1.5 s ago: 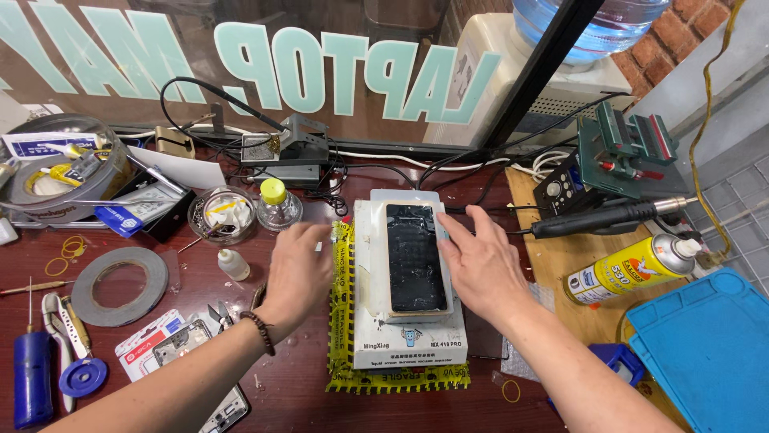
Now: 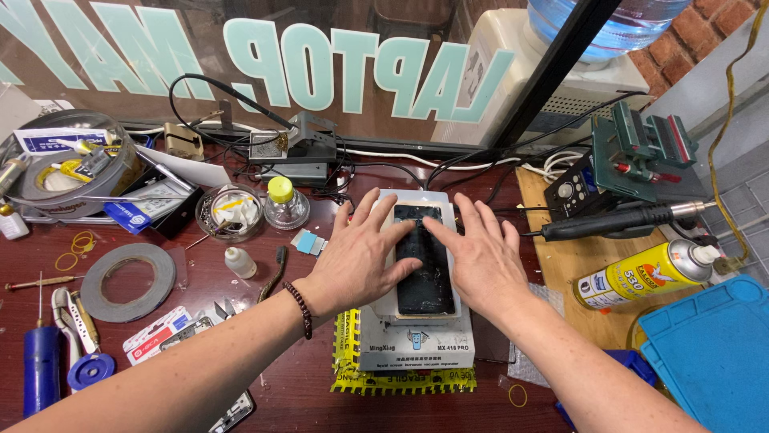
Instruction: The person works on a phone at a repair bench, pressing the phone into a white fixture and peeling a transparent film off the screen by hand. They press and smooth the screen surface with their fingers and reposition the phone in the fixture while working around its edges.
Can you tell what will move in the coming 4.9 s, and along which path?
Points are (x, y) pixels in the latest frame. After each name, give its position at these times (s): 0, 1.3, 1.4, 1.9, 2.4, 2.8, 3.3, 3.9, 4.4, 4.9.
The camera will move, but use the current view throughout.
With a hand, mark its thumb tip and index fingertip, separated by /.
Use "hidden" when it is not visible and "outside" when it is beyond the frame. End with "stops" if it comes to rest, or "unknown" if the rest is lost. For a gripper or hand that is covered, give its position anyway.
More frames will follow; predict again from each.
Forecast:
transparent film: hidden hidden hidden hidden hidden hidden hidden (401, 215) (408, 225) (412, 230)
left hand: (416, 269)/(410, 225) (382, 229)/(376, 208) (382, 227)/(379, 200) (386, 229)/(387, 200) (399, 234)/(399, 226) (402, 227)/(400, 226) (398, 209)/(364, 179) (404, 218)/(373, 190) (404, 216)/(374, 197) (403, 217)/(373, 200)
right hand: (463, 260)/(427, 220) (412, 229)/(410, 223) (409, 230)/(406, 226) (407, 228)/(409, 225) (414, 229)/(416, 226) (418, 218)/(420, 216) (411, 230)/(414, 229) (410, 217)/(414, 217) (422, 222)/(424, 228) (430, 233)/(428, 237)

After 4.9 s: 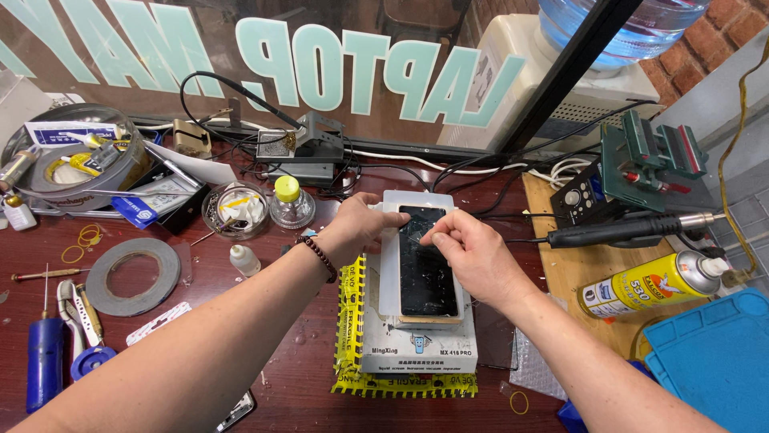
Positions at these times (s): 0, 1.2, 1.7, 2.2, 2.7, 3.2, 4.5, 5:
transparent film: (417, 233) (424, 245) (427, 248) stops
left hand: (408, 220)/(378, 202) (406, 218)/(379, 201) (405, 218)/(377, 202) (405, 218)/(376, 201) (404, 219)/(376, 203) (406, 219)/(398, 187) (403, 228)/(421, 222) (403, 229)/(417, 222)
right hand: (435, 237)/(433, 241) (456, 256)/(452, 261) (464, 262)/(460, 267) (470, 268)/(467, 275) (477, 270)/(473, 275) (469, 262)/(464, 236) (438, 255)/(443, 252) (449, 265)/(451, 261)

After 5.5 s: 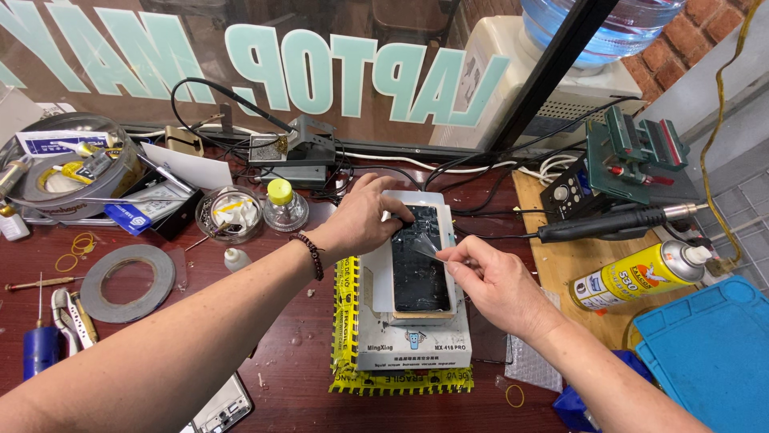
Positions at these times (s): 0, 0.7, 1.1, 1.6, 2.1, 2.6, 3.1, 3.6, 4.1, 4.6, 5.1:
transparent film: (427, 247) (430, 249) (430, 250) (432, 251) (433, 251) (433, 247) (409, 232) (413, 247) (417, 250) stops
left hand: (397, 228)/(411, 222) (397, 227)/(410, 219) (398, 228)/(409, 220) (399, 228)/(408, 219) (396, 225)/(401, 222) (394, 236)/(401, 223) (393, 239)/(400, 222) (392, 239)/(395, 230) (389, 235)/(393, 230) (392, 239)/(390, 221) (391, 238)/(391, 214)
right hand: (451, 265)/(454, 264) (463, 271)/(463, 274) (468, 275)/(462, 275) (476, 277)/(470, 279) (482, 281)/(473, 280) (468, 256)/(463, 257) (428, 221)/(421, 228) (444, 238)/(441, 248) (451, 244)/(443, 253) (454, 251)/(449, 260) (459, 256)/(453, 263)

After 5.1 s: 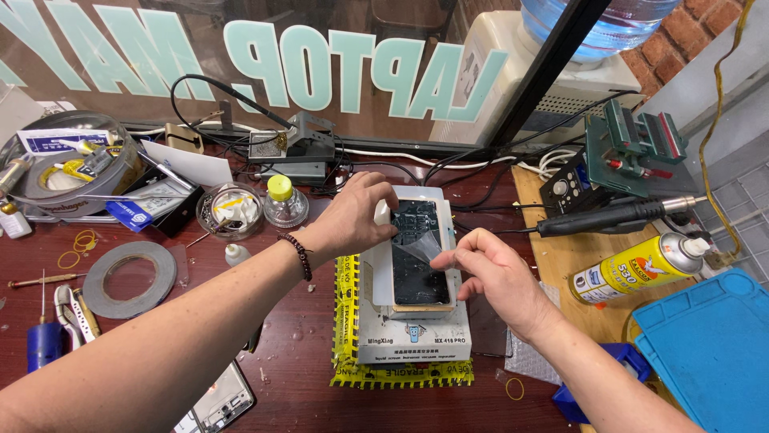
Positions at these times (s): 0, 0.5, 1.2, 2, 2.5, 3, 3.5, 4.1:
transparent film: (422, 248) (423, 250) (424, 252) (464, 238) (561, 227) (491, 227) (475, 210) (440, 205)
left hand: (391, 234)/(391, 209) (392, 233)/(392, 208) (396, 223)/(399, 222) (400, 232)/(411, 220) (408, 232)/(412, 224) (466, 232)/(463, 196) (465, 206)/(462, 208) (430, 195)/(436, 200)
right hand: (459, 250)/(452, 257) (463, 255)/(459, 266) (465, 259)/(462, 268) (480, 220)/(472, 225) (580, 209)/(572, 211) (528, 212)/(513, 213) (489, 201)/(483, 198) (516, 177)/(507, 164)

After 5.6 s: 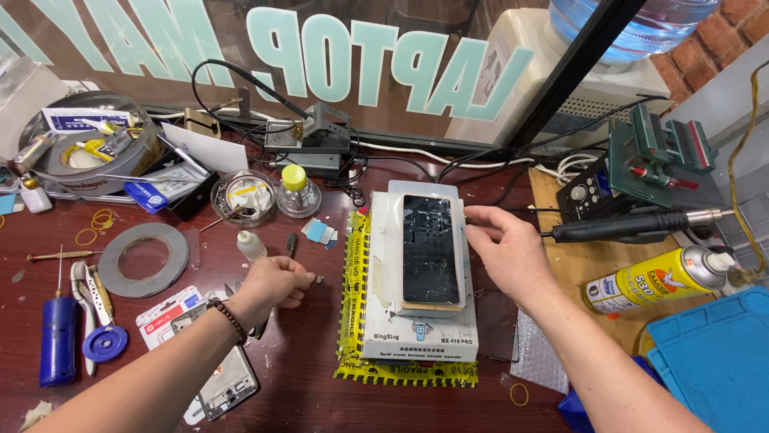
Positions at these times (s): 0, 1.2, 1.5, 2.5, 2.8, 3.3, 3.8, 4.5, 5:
left hand: (313, 276)/(306, 279) (388, 282)/(401, 282) (408, 291)/(421, 295) (416, 298)/(417, 298) (415, 300)/(417, 299) (416, 301)/(417, 297) (429, 307)/(416, 300) (438, 295)/(425, 293) (435, 299)/(429, 286)
right hand: (467, 230)/(464, 210) (464, 280)/(457, 271) (450, 286)/(462, 267) (470, 245)/(459, 218) (479, 270)/(446, 223) (474, 271)/(440, 220) (481, 267)/(449, 222) (449, 237)/(451, 232) (448, 233)/(454, 230)

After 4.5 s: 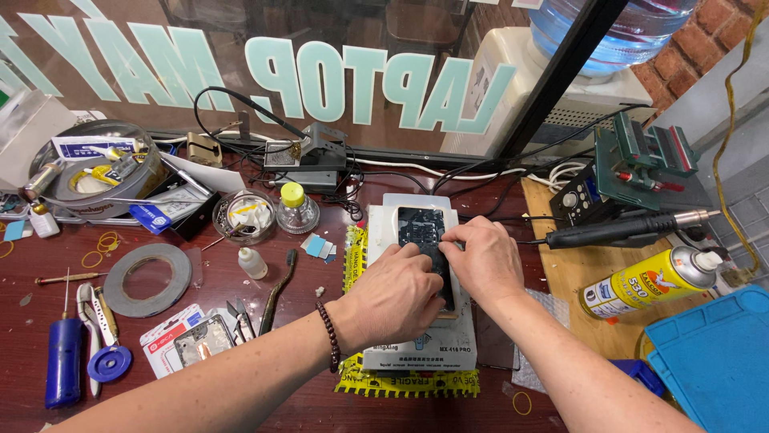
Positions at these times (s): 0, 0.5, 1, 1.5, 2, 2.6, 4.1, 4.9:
left hand: (435, 304)/(422, 302) (433, 308)/(426, 295) (431, 305)/(426, 301) (425, 303)/(421, 305) (427, 303)/(426, 300) (423, 302)/(424, 281) (421, 306)/(412, 308) (433, 226)/(404, 172)
right hand: (445, 246)/(446, 242) (443, 243)/(449, 240) (445, 246)/(450, 243) (454, 246)/(458, 244) (459, 238)/(455, 244) (456, 242)/(450, 248) (452, 246)/(449, 247) (451, 251)/(449, 249)

